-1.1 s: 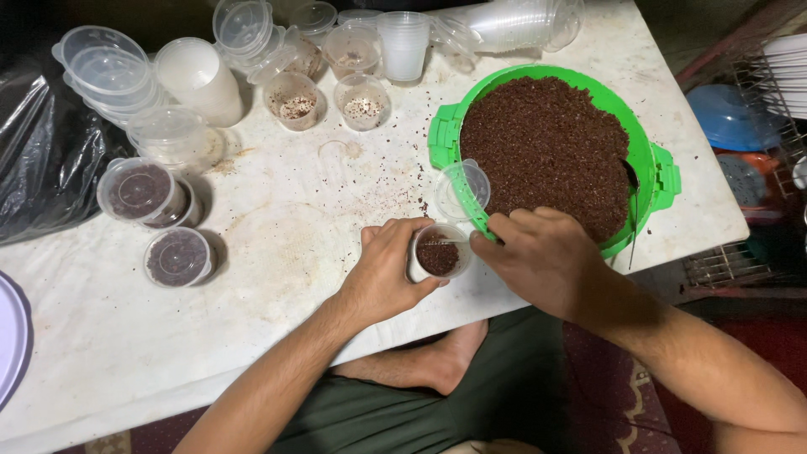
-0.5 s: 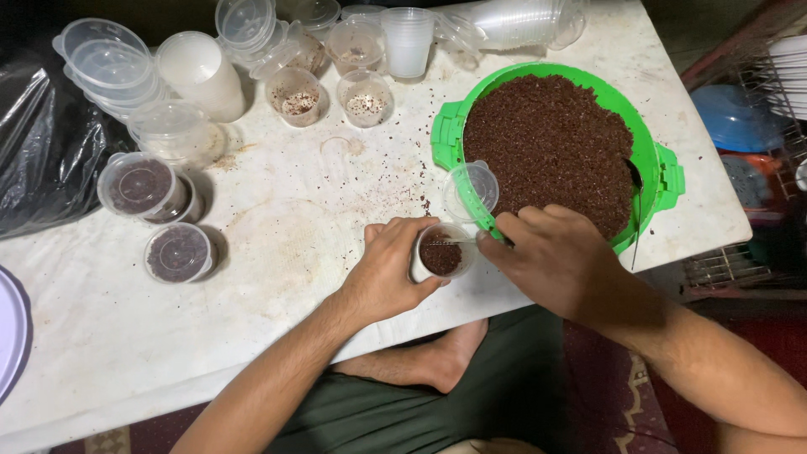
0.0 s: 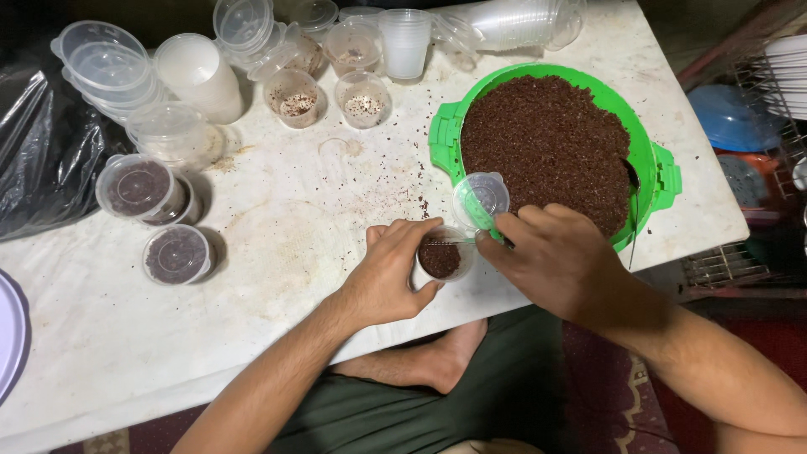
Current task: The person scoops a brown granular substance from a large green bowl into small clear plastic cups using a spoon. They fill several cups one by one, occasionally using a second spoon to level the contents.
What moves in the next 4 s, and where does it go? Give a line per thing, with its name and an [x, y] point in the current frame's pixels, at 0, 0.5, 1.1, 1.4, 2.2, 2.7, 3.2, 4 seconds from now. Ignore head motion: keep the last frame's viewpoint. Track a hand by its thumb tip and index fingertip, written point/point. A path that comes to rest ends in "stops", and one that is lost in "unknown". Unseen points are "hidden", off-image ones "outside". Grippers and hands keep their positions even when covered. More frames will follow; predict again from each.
metal tweezers: [467, 241] [465, 244] [474, 239] [475, 255] [461, 259] [480, 247] [481, 262] [474, 264]
left hand: [434, 287]/[438, 223] [433, 286]/[438, 224] [447, 287]/[431, 230] [449, 286]/[426, 233] [448, 285]/[426, 232] [448, 274]/[422, 229] [443, 279]/[439, 226] [436, 286]/[438, 218]
right hand: [495, 245]/[492, 245] [491, 248]/[490, 250] [497, 249]/[496, 250] [507, 262]/[506, 268] [497, 268]/[488, 266] [510, 249]/[518, 263] [516, 254]/[520, 268] [504, 258]/[506, 267]

